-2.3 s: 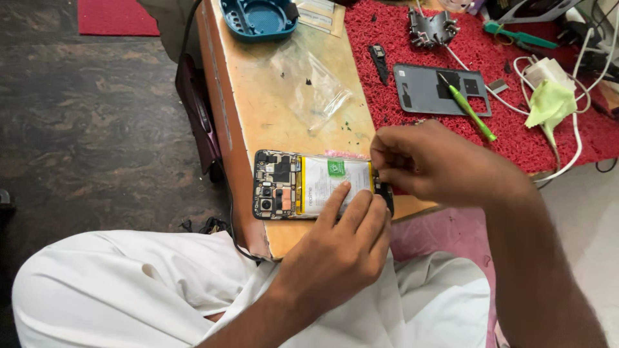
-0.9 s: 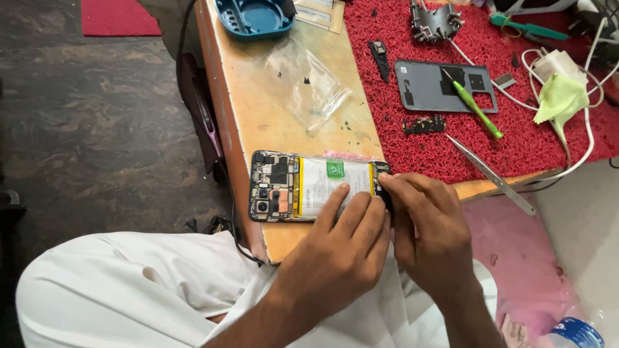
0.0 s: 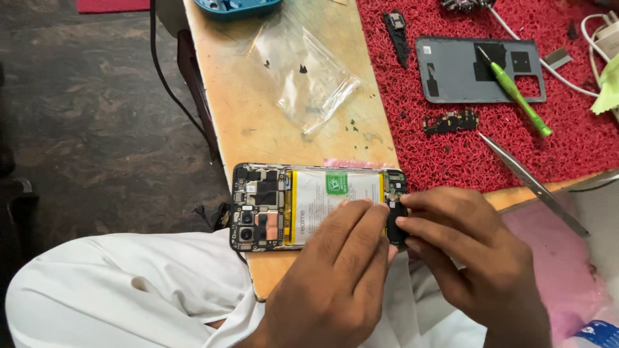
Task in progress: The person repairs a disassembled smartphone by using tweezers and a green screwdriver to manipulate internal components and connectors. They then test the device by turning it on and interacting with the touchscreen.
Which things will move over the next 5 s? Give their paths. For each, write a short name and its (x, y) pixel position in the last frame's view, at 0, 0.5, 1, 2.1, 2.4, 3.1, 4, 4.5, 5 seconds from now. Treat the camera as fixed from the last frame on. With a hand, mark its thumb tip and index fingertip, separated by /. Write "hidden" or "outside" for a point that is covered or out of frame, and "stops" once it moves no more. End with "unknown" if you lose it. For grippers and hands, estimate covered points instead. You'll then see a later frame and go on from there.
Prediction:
left hand: (384, 256)/(374, 230) (377, 270)/(384, 218) (378, 270)/(384, 233) (392, 249)/(390, 242) (386, 257)/(392, 231) (373, 265)/(389, 238) (374, 273)/(390, 236) (379, 276)/(384, 241) (382, 254)/(378, 245)
right hand: (406, 239)/(406, 214) (401, 249)/(403, 217) (401, 241)/(405, 221) (416, 260)/(418, 237) (408, 260)/(412, 234) (413, 248)/(418, 228) (413, 236)/(395, 203) (409, 239)/(410, 197) (396, 252)/(400, 238)

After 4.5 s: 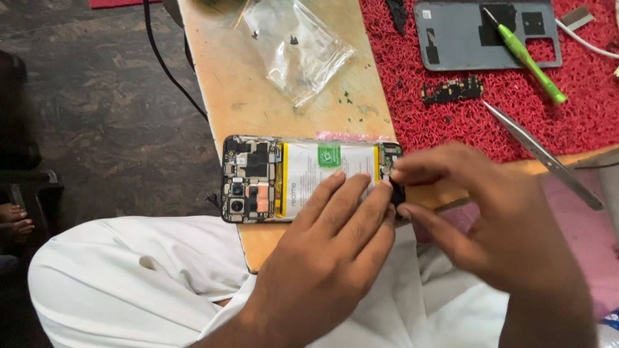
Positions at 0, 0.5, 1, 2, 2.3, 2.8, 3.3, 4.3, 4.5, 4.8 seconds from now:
opened smartphone with exposed battery: (313, 181) (310, 188) (309, 202) (315, 193) (321, 183) (319, 179) (321, 182) (313, 179) (305, 181) (311, 179)
left hand: (376, 249)/(382, 214) (380, 228)/(376, 219) (369, 227)/(377, 230) (384, 259)/(390, 230) (379, 258)/(399, 211) (380, 255)/(394, 208) (383, 265)/(383, 228) (378, 257)/(391, 221) (374, 257)/(395, 203) (371, 260)/(387, 217)
right hand: (410, 213)/(409, 169) (399, 228)/(402, 213) (408, 234)/(409, 209) (460, 171)/(450, 137) (451, 150)/(438, 121) (429, 213)/(405, 187) (418, 166)/(406, 147) (434, 185)/(437, 181) (427, 216)/(426, 210) (409, 192)/(410, 184)

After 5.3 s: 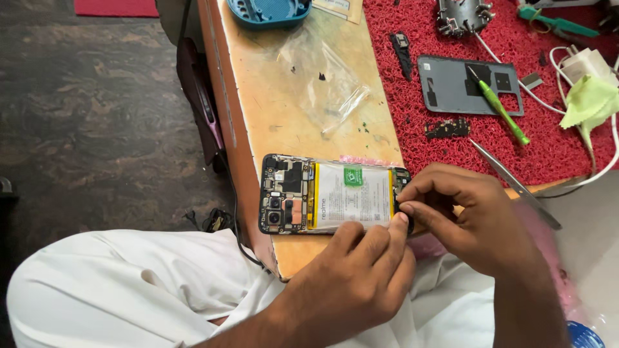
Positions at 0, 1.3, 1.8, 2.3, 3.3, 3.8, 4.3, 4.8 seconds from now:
green screwdriver: (499, 106) (499, 106) (499, 106) (496, 109) (490, 217) (485, 217) (487, 217) (490, 202)
right hand: (407, 211)/(404, 203) (420, 216)/(407, 201) (421, 218)/(406, 200) (507, 148)/(518, 133) (478, 222)/(525, 172) (472, 225)/(509, 183) (473, 225)/(508, 184) (484, 206)/(514, 182)

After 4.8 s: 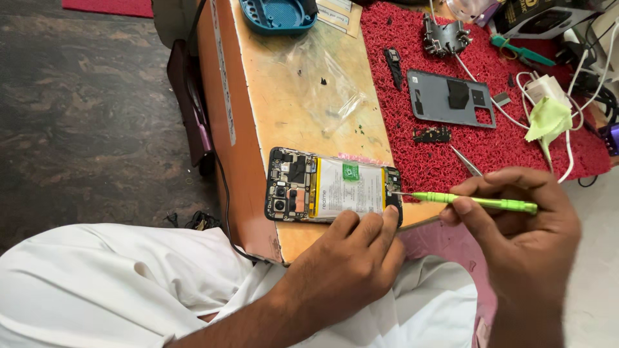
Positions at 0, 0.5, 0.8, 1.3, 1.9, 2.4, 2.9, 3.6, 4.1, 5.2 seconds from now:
green screwdriver: (467, 200) (455, 203) (452, 203) (459, 204) (461, 208) (471, 208) (465, 204) (464, 205) (451, 194) (427, 191)
left hand: (380, 260)/(381, 238) (381, 254)/(387, 230) (382, 255)/(387, 233) (384, 254)/(386, 232) (381, 253)/(384, 225) (380, 250)/(380, 229) (380, 250)/(381, 230) (380, 250)/(391, 216) (375, 257)/(381, 223) (376, 249)/(392, 212)
right hand: (462, 205)/(487, 184) (466, 203)/(477, 188) (462, 204)/(476, 185) (464, 206)/(482, 188) (463, 208)/(484, 194) (466, 209)/(494, 190) (460, 206)/(487, 183) (456, 206)/(483, 183) (429, 194)/(462, 180) (452, 204)/(444, 185)

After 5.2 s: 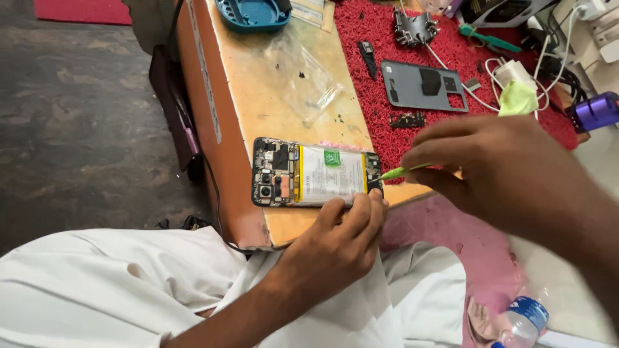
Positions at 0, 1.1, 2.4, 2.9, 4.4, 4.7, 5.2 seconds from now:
green screwdriver: (404, 170) hidden (402, 178) (420, 182) (437, 178) (415, 94) (350, 127)
left hand: (361, 230)/(374, 194) (357, 227)/(360, 196) (352, 210)/(354, 181) (348, 204)/(346, 174) (355, 211)/(354, 189) (356, 219)/(355, 199) (372, 234)/(370, 216)
right hand: (428, 182)/(419, 164) (430, 193)/(428, 175) (445, 183)/(409, 162) (444, 199)/(427, 177) (431, 187)/(431, 176) (413, 119)/(406, 101) (339, 135)/(344, 121)

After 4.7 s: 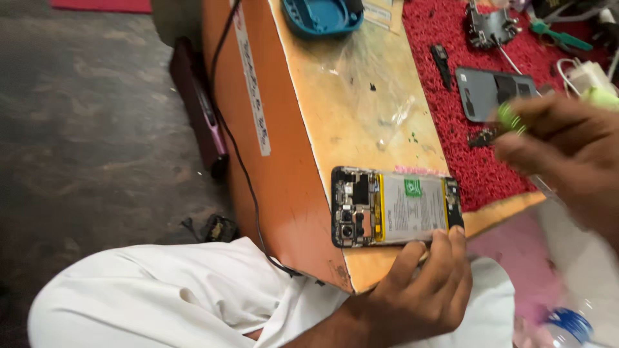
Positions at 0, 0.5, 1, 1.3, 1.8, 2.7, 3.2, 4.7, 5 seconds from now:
opened smartphone with exposed battery: (397, 207) (396, 207) (413, 207) (410, 207) (387, 206) (377, 209) (380, 209) (388, 201) (387, 201)
green screwdriver: (511, 120) (427, 151) (522, 197) (488, 219) (479, 218) (496, 224) (506, 226) (499, 229) (496, 227)
left hand: (451, 265)/(449, 242) (466, 280)/(466, 262) (468, 280)/(477, 262) (463, 278)/(465, 249) (447, 270)/(443, 225) (439, 258)/(437, 219) (443, 258)/(440, 221) stops
right hand: (505, 147)/(496, 125) (415, 159)/(420, 142) (492, 222)/(493, 212) (462, 241)/(460, 226) (453, 232)/(451, 221) (445, 229)/(448, 214) (460, 230)/(466, 204) (501, 234)/(535, 214) (499, 232)/(530, 213)

